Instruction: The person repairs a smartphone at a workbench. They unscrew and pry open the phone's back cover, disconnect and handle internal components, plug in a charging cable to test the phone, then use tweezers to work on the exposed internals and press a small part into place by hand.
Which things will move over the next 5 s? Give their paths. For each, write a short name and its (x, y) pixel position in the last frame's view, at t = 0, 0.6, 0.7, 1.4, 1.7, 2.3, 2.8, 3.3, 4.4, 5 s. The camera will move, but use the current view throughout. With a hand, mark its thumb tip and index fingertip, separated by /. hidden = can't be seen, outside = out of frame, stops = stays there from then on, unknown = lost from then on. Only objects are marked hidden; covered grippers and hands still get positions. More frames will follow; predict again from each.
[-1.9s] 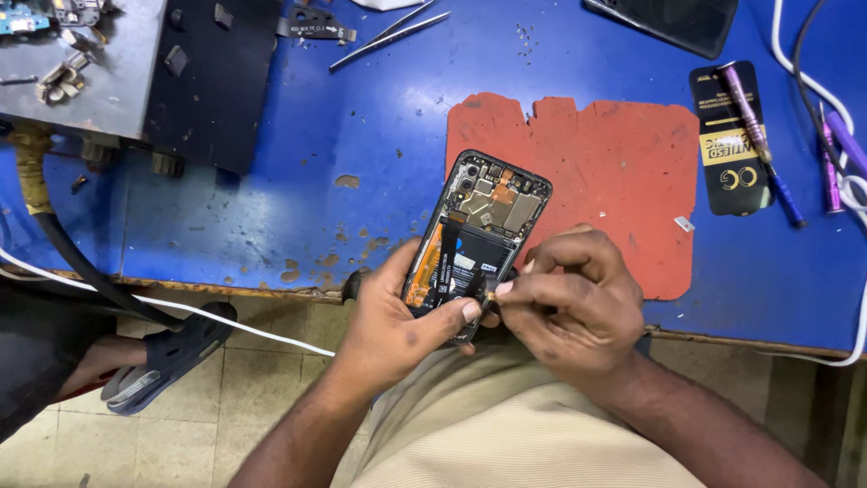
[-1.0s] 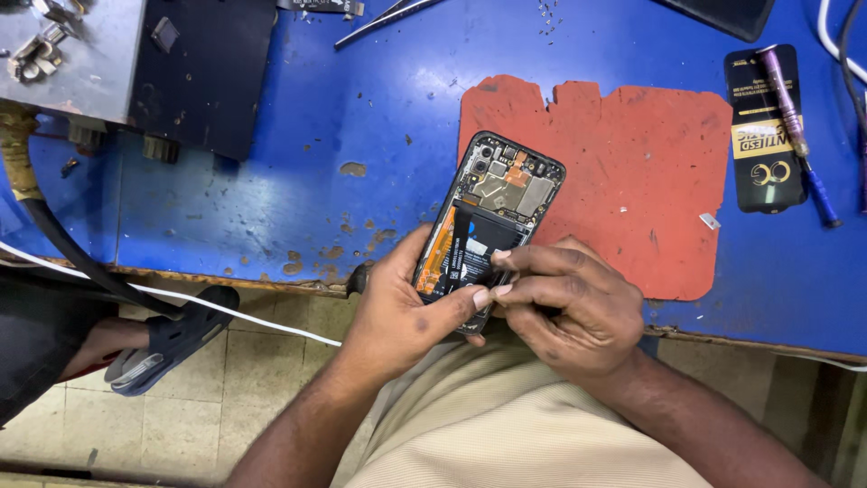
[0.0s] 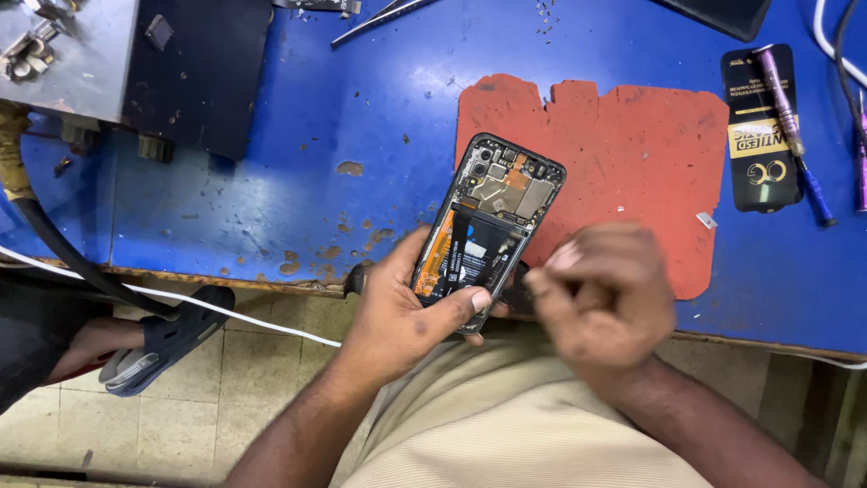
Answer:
opened black smartphone: (488, 233) (502, 237) (502, 237) (504, 236) (505, 236) (501, 237) (492, 238) (490, 236) (491, 242) (495, 243)
left hand: (481, 292)/(475, 243) (495, 296)/(485, 261) (496, 297)/(484, 263) (496, 297)/(487, 263) (496, 296)/(487, 262) (452, 261)/(489, 248) (460, 270)/(483, 235) (445, 257)/(481, 228) (449, 273)/(484, 238) (435, 265)/(482, 242)
right hand: (533, 268)/(573, 249) (538, 227)/(550, 163) (538, 226)/(549, 169) (546, 225)/(550, 168) (540, 225)/(548, 169) (532, 223)/(546, 174) (522, 216)/(533, 171) (551, 218)/(537, 164) (534, 231)/(536, 172) (534, 231)/(538, 177)

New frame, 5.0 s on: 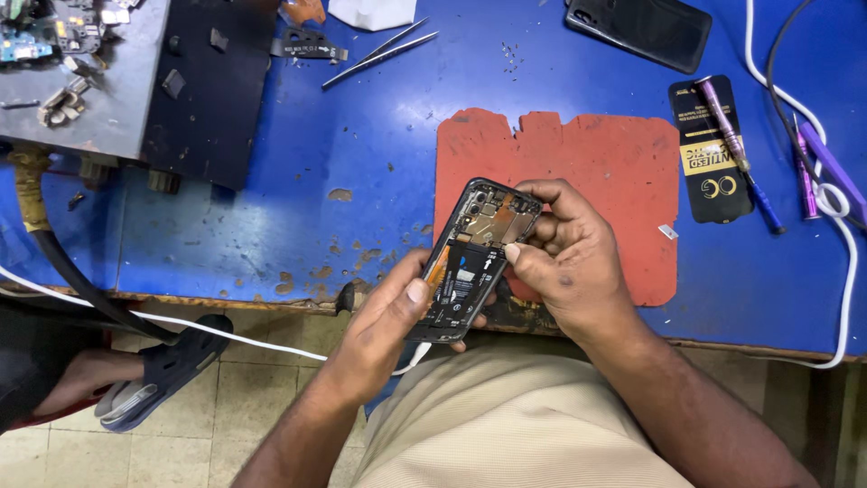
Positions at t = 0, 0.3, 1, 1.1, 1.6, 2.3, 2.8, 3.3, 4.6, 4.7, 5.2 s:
opened black smartphone: (474, 260) (467, 262) (493, 226) (484, 223) (509, 199) (504, 209) (504, 217) (435, 220) (448, 242) stops
left hand: (418, 281)/(463, 260) (416, 293)/(458, 270) (473, 298)/(422, 224) (456, 296)/(404, 218) (419, 279)/(423, 271) (425, 276)/(411, 239) (478, 293)/(436, 188) (389, 271)/(450, 257) (383, 282)/(466, 267) (378, 279)/(465, 266) (392, 281)/(468, 255)
right hand: (511, 248)/(512, 199) (510, 246)/(509, 181) (496, 253)/(492, 238) (509, 249)/(503, 232) (534, 224)/(528, 192) (526, 234)/(526, 214) (515, 264)/(508, 227) (503, 244)/(511, 228) (505, 259)/(521, 243) (509, 252)/(524, 238) (514, 225)/(510, 187)

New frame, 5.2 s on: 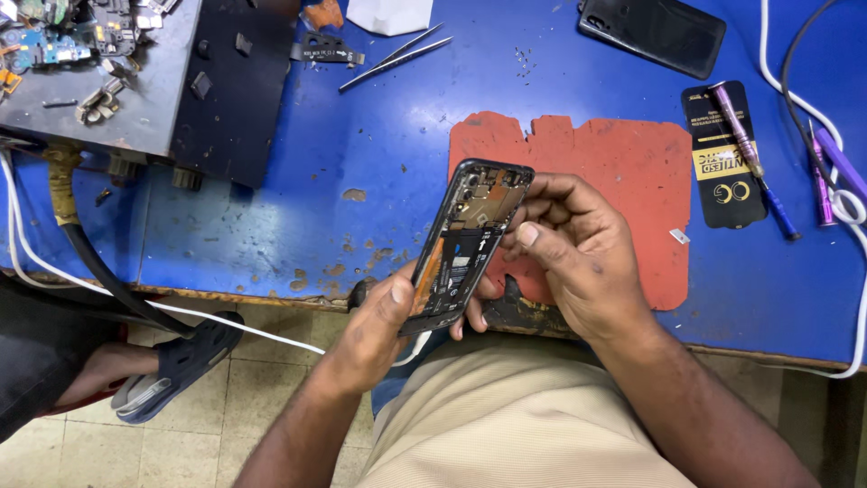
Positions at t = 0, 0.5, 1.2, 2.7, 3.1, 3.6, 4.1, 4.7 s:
opened black smartphone: (466, 244) (497, 230) (484, 233) (463, 315) (463, 314) (468, 310) (477, 306) (494, 266)
left hand: (405, 279)/(480, 256) (488, 299)/(416, 199) (466, 282)/(424, 211) (412, 265)/(459, 347) (415, 265)/(462, 342) (426, 266)/(461, 332) (424, 265)/(463, 329) (455, 277)/(467, 250)
right hand: (526, 226)/(523, 190) (528, 247)/(527, 226) (536, 250)/(525, 203) (517, 346)/(521, 312) (516, 342)/(518, 314) (521, 336)/(523, 313) (524, 330)/(531, 297) (530, 280)/(536, 256)

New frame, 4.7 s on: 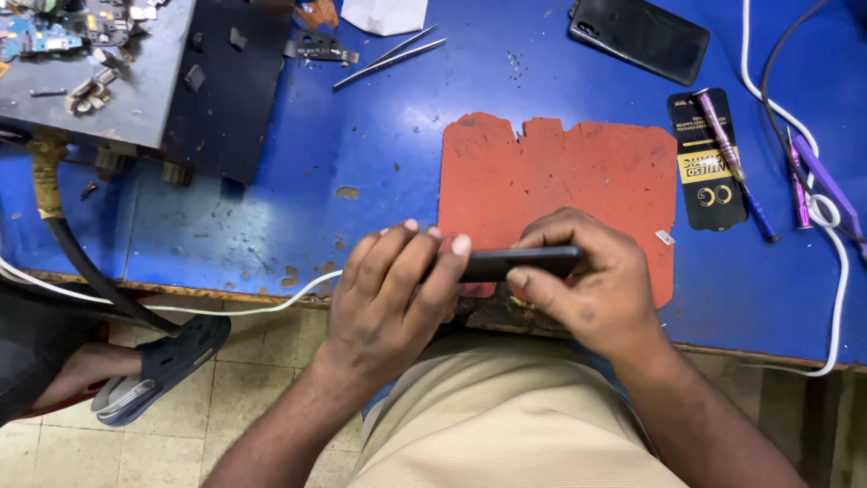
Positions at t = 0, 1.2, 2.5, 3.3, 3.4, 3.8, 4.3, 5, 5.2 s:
opened black smartphone: (485, 264) (451, 246) (464, 258) (468, 262) (468, 262) (467, 264) (464, 261) (476, 232) (480, 231)
left hand: (446, 275)/(458, 248) (394, 266)/(467, 276) (419, 291)/(476, 282) (413, 290)/(476, 285) (414, 290)/(476, 287) (417, 291)/(476, 288) (418, 289)/(473, 292) (471, 299)/(411, 188) (466, 291)/(419, 198)
right hand: (519, 278)/(526, 255) (510, 245)/(506, 232) (499, 255)/(508, 245) (512, 247)/(535, 218) (510, 247)/(535, 218) (505, 248)/(535, 217) (499, 246)/(533, 212) (547, 261)/(527, 193) (546, 262)/(523, 202)

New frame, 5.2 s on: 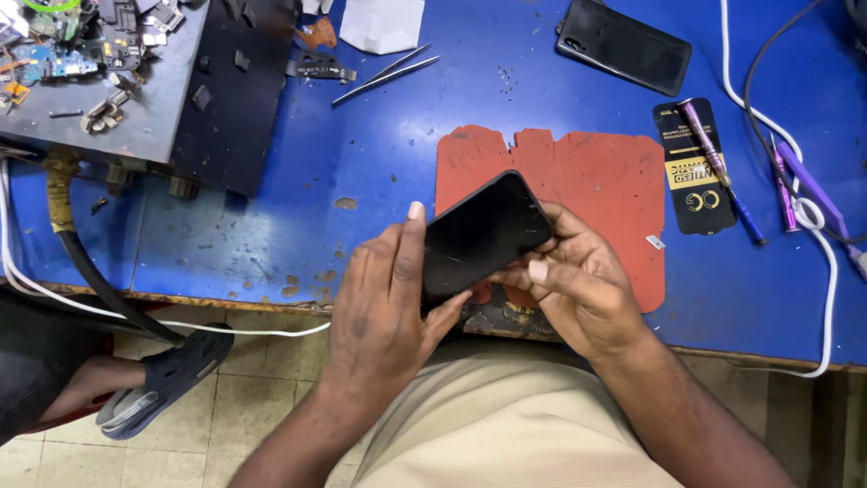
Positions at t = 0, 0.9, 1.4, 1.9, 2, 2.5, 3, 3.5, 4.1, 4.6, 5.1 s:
opened black smartphone: (474, 239) (485, 267) (508, 254) (526, 223) (527, 220) (507, 249) (508, 241) (517, 248) (517, 252) stops
white charging cable: (176, 324) (176, 324) (176, 324) (176, 324) (176, 324) (176, 324) (177, 312) (169, 312) (172, 311) (177, 311) (157, 317)
left hand: (462, 298)/(414, 208) (462, 298)/(468, 267) (463, 291)/(487, 261) (466, 265)/(489, 237) (466, 264)/(490, 236) (470, 296)/(462, 227) (421, 275)/(414, 244) (414, 276)/(415, 252) (407, 280)/(418, 257) (424, 290)/(424, 267) (352, 293)/(346, 262)
right hand: (539, 268)/(516, 211) (509, 271)/(510, 251) (523, 264)/(523, 250) (543, 214)/(548, 209) (544, 210)/(550, 205) (525, 253)/(527, 226) (541, 244)/(545, 193) (545, 248)/(554, 196) (545, 252)/(555, 205) (546, 253)/(559, 188) (551, 252)/(562, 194)

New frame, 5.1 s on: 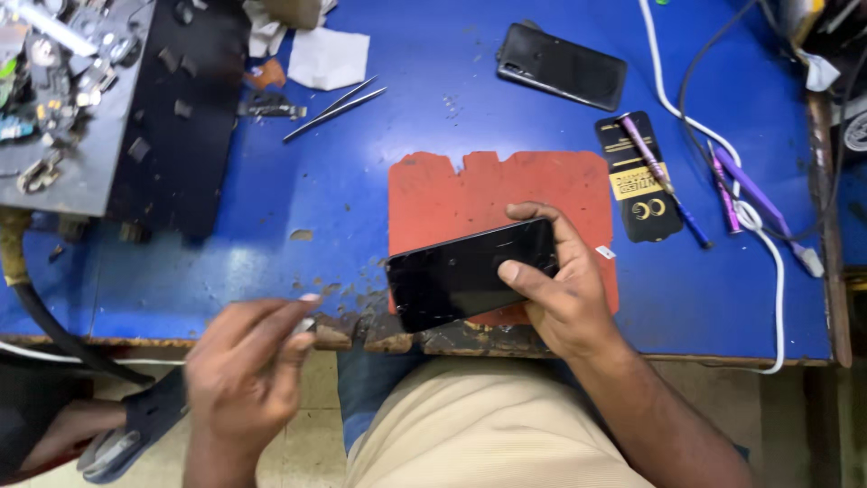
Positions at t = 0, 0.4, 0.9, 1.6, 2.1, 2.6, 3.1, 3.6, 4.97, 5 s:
opened black smartphone: (471, 274) (481, 292) (413, 241) (413, 245) (429, 249) (442, 250) (473, 271) (467, 273) (479, 281) (480, 282)
white charging cable: (122, 361) (2, 351) (2, 351) (2, 351) (2, 351) (2, 351) (2, 351) (2, 351) hidden hidden
metal tweezers: (333, 111) (333, 111) (333, 111) (333, 111) (333, 111) (333, 111) (333, 111) (333, 111) (582, 350) (583, 352)
left hand: (313, 323)/(305, 293) (455, 322)/(456, 245) (429, 251)/(431, 197) (432, 261)/(433, 202) (460, 273)/(457, 221) (471, 276)/(481, 268) (363, 279)/(361, 228) (300, 184)/(294, 157) (493, 328)/(477, 267) (493, 329)/(479, 269)
right hand: (508, 268)/(516, 211) (515, 312)/(504, 239) (606, 255)/(612, 245) (601, 265)/(604, 242) (604, 263)/(606, 249) (558, 284)/(572, 244) (499, 321)/(501, 230) (498, 322)/(502, 239) (557, 338)/(577, 323) (556, 339)/(575, 324)

